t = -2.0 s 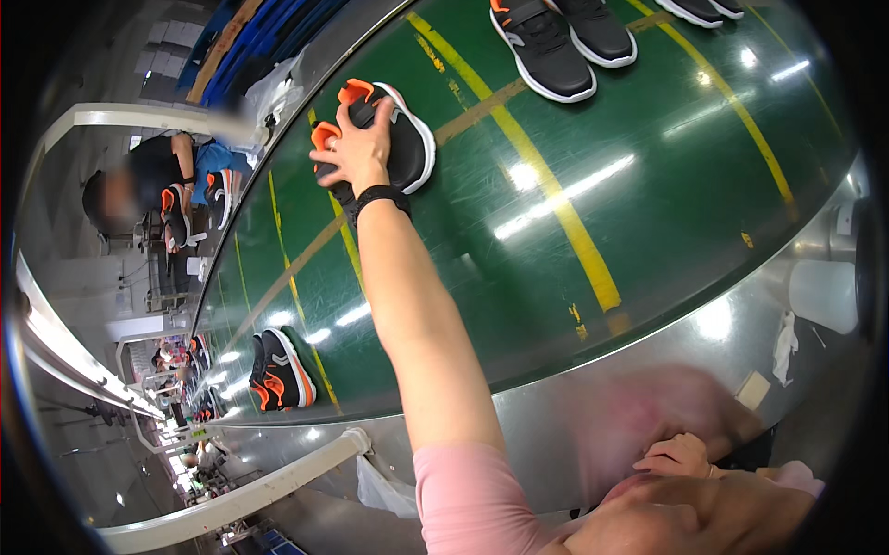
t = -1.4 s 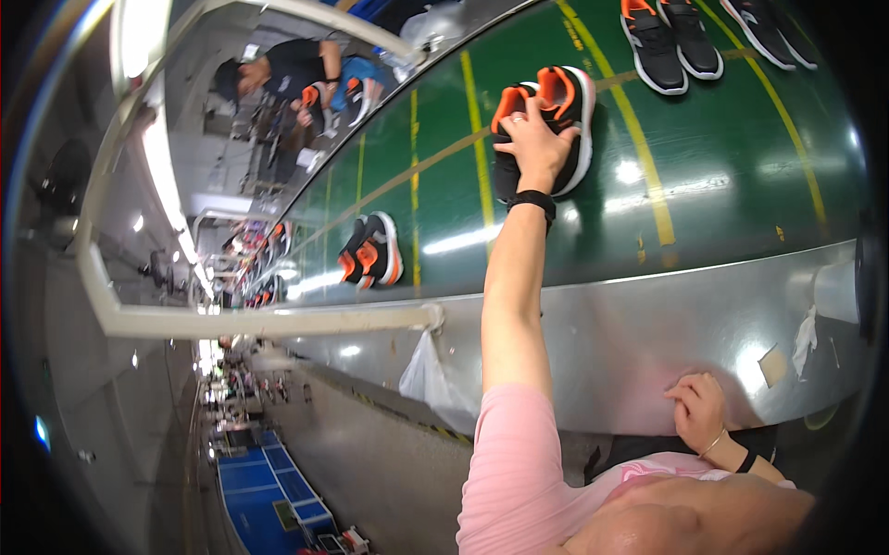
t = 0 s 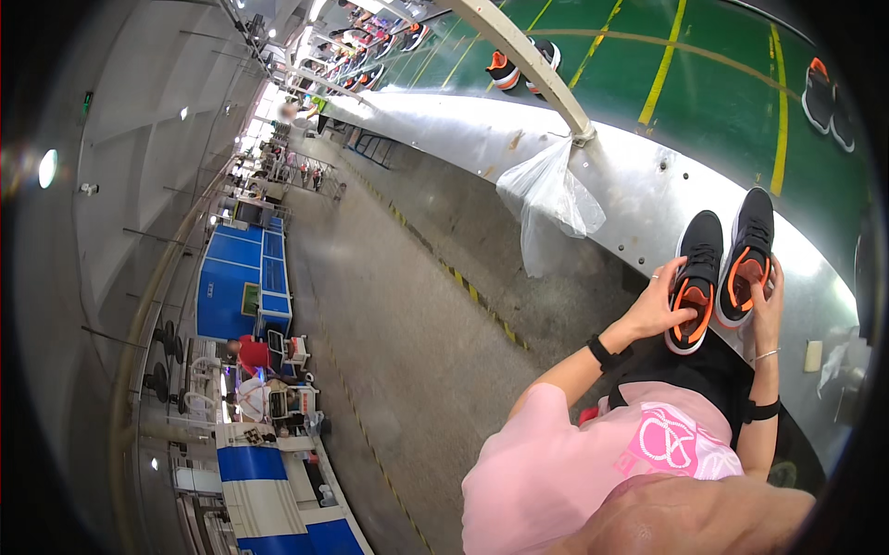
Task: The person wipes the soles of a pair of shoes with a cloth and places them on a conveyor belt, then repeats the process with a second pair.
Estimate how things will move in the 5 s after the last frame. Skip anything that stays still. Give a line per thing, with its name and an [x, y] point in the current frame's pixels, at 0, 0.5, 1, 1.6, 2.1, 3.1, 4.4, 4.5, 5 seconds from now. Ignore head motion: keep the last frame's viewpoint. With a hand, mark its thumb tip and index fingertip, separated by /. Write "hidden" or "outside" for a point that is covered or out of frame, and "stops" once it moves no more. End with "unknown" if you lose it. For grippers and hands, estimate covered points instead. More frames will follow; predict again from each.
black and orange sneaker: [693, 282] [723, 276] [717, 270] [716, 277] [714, 276] [705, 282] [687, 261] stops
black and orange sneaker: [746, 258] [774, 290] [768, 295] [765, 306] [763, 306] [761, 313] [731, 344] [732, 346] [742, 348]
small white cloth: [832, 368] [832, 368] [832, 368] [832, 368] [832, 368] [832, 368] [832, 342] [824, 341] [802, 335]
left hand: [690, 307]/[680, 256] [711, 278]/[721, 267] [700, 282]/[710, 269] [697, 285]/[709, 274] [695, 283]/[708, 276] [674, 290]/[688, 288] [719, 351]/[736, 308] [720, 354]/[737, 309] [750, 297]/[754, 284]
right hand: [758, 276]/[768, 255] [788, 327]/[776, 307] [781, 326]/[770, 304] [773, 324]/[765, 307] [772, 327]/[766, 308] [771, 335]/[764, 317] [828, 343]/[831, 340] [819, 340]/[821, 336] [794, 328]/[794, 317]

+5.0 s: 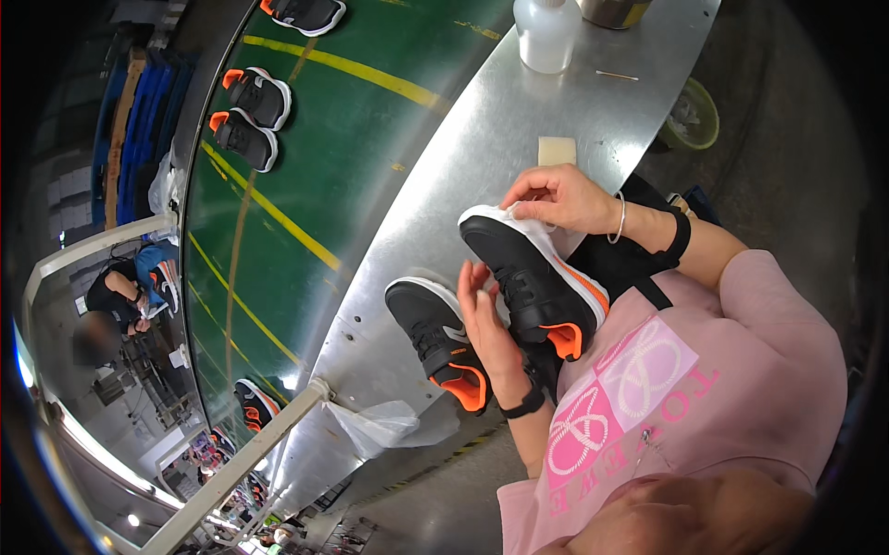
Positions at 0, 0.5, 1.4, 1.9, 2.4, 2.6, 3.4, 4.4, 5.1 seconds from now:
black and orange sneaker: [536, 279] [536, 277] [534, 268] [537, 263] [537, 255] [537, 253] [538, 246] [540, 241] [536, 237]
small white cloth: [525, 219] [488, 210] [482, 196] [464, 190] [490, 185] [486, 181] [495, 175] [468, 171] [492, 171]
left hand: [476, 291]/[464, 263] [522, 251]/[454, 220] [532, 250]/[459, 219] [534, 242]/[459, 212] [538, 237]/[462, 208] [537, 236]/[461, 206] [539, 227]/[462, 200] [534, 219]/[459, 195] [538, 218]/[463, 194]
right hand: [517, 214]/[504, 208] [506, 215]/[496, 211] [505, 204]/[495, 198] [489, 196]/[482, 191] [510, 196]/[502, 188] [504, 192]/[495, 183] [514, 183]/[504, 178] [491, 177]/[480, 172] [509, 177]/[501, 170]

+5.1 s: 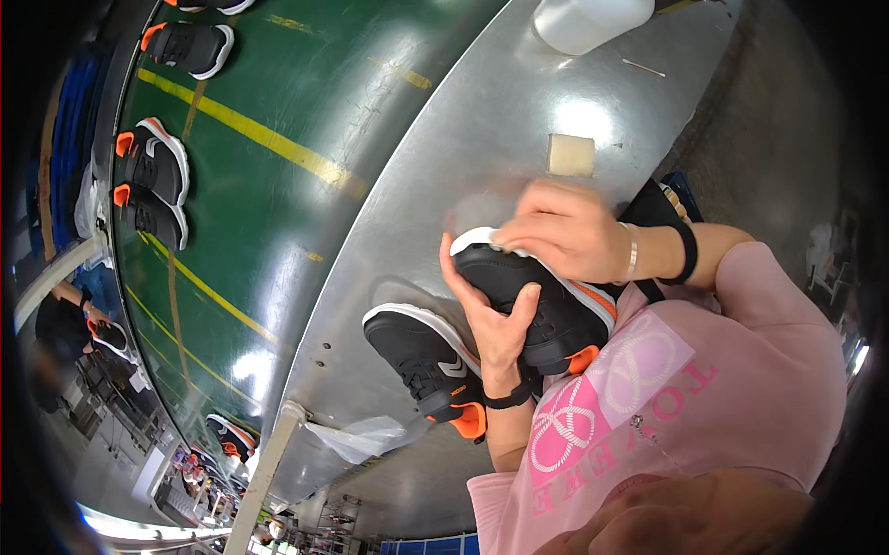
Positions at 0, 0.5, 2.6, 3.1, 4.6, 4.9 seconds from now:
black and orange sneaker: [536, 300] [536, 297] [539, 284] [530, 355] [437, 260] [447, 272]
small white cloth: [500, 244] [469, 236] [513, 176] [537, 168] stops
left hand: [541, 282]/[445, 234] [537, 277]/[441, 232] [537, 270]/[447, 224] [509, 422]/[416, 353] [380, 362]/[346, 351] [393, 369]/[386, 346]
right hand: [514, 240]/[506, 234] [494, 229]/[482, 225] [527, 176]/[515, 166] [529, 275]/[503, 258] [513, 304]/[463, 328] [511, 313]/[491, 330]

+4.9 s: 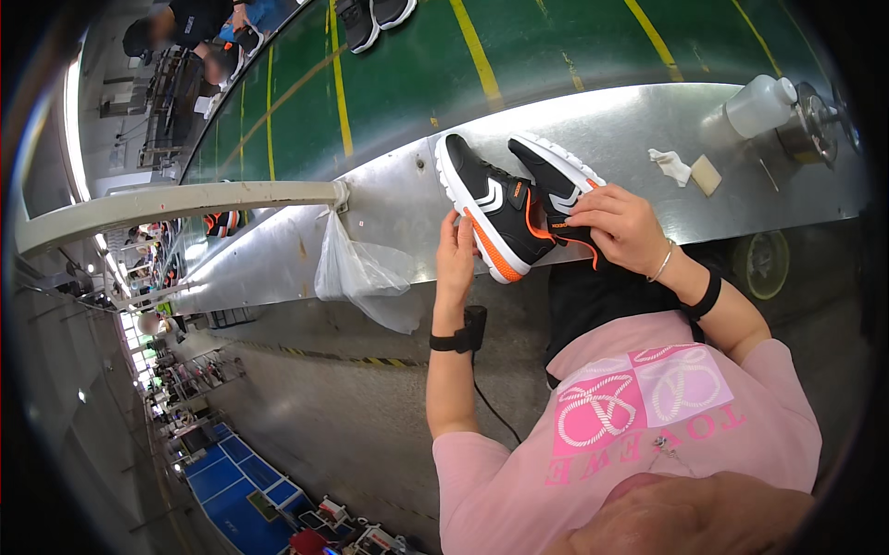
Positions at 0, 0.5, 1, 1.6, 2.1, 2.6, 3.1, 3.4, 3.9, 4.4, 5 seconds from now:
black and orange sneaker: [563, 187] [574, 199] [572, 199] [575, 204] [583, 196] stops
small white cloth: [670, 165] [670, 165] [670, 165] [658, 159] [620, 155] [592, 140] [568, 127] [582, 131] [559, 123] [541, 118] [538, 115]
left hand: [462, 216]/[462, 207] [455, 224]/[465, 210] [454, 225]/[464, 208] [467, 220]/[445, 204] [612, 200]/[566, 137] [621, 196]/[567, 130] [618, 197]/[562, 132] [622, 198]/[559, 132] stops
right hand: [596, 227]/[577, 223] [627, 192]/[602, 175] [621, 180]/[605, 164] [665, 172]/[659, 156] [628, 160]/[616, 143] [600, 146]/[595, 136] [581, 132]/[579, 126] [594, 140]/[592, 135] [567, 125]/[567, 121] [547, 119]/[547, 115] [543, 117]/[545, 119]

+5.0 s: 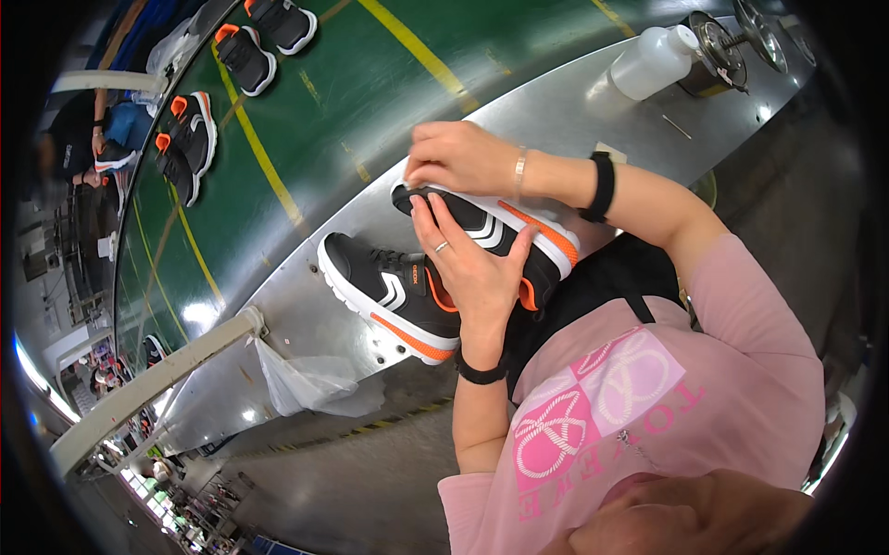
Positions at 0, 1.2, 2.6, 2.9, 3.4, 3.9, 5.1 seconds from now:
black and orange sneaker: [389, 296] [389, 296] [386, 301] [428, 244] [415, 233] [359, 36] [381, 27]
black and orange sneaker: [489, 236] [485, 236] [517, 185] [489, 197] [477, 210] [439, 29] [427, 3]
small white cloth: [410, 180] [469, 193] [576, 129] stops
black and orange sneaker: [244, 60] [244, 60] [244, 60] [244, 60] [244, 60] [244, 60] [213, 78]
black and orange sneaker: [282, 24] [282, 24] [282, 24] [282, 24] [282, 24] [282, 24] [252, 59]
left hand: [527, 230]/[433, 197] [522, 233]/[428, 198] [404, 321]/[360, 299] [442, 279]/[399, 253] [516, 296]/[490, 261] [458, 111]/[424, 79] [256, 50]/[217, 58]
right hand: [416, 181]/[419, 179] [478, 192]/[471, 190] [553, 190]/[543, 167] [529, 230]/[517, 197] [533, 214]/[522, 210] [540, 221]/[528, 218] [560, 237]/[546, 227]

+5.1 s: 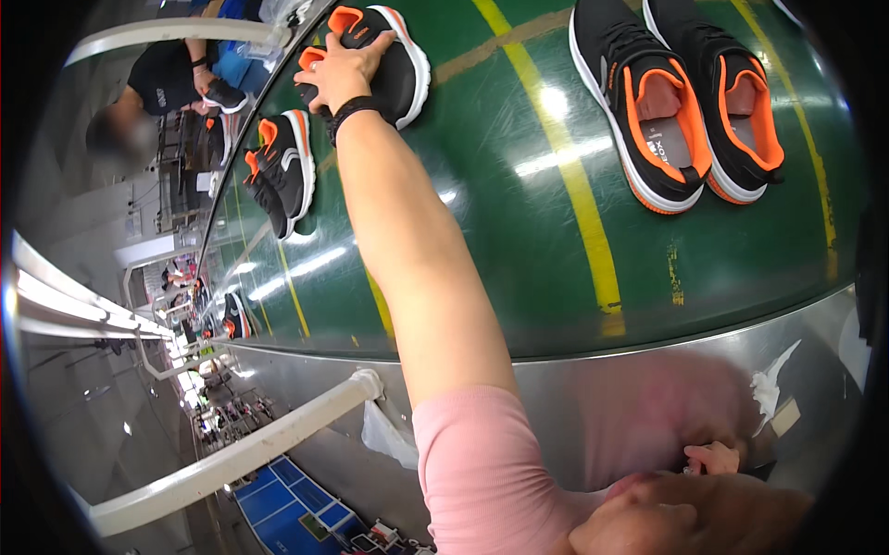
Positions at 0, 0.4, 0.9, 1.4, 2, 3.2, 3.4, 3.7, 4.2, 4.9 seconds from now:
black and orange sneaker: [326, 86] [334, 151] [564, 355] [653, 410] [679, 415] [688, 412] [697, 392] [702, 387] [722, 442] [732, 449]
black and orange sneaker: [389, 62] [399, 111] [595, 402] [593, 439] [599, 420] [609, 392] [611, 396] [606, 407] [596, 436] [591, 465]
left hand: [395, 44]/[336, 45] [418, 106]/[355, 91] [543, 422]/[552, 420] [563, 471]/[590, 462] [583, 457]/[574, 422] [584, 431]/[607, 405] [585, 436]/[608, 413] [581, 456]/[594, 437] [547, 474]/[560, 440] [574, 496]/[559, 484]
right hand: [688, 446]/[683, 436] [697, 438]/[693, 436] [714, 410]/[710, 406] [712, 419]/[718, 393] [716, 422]/[712, 373] [720, 429]/[699, 391] [723, 409]/[703, 390] [728, 401]/[710, 396] [763, 442]/[752, 408] [757, 463]/[762, 444]

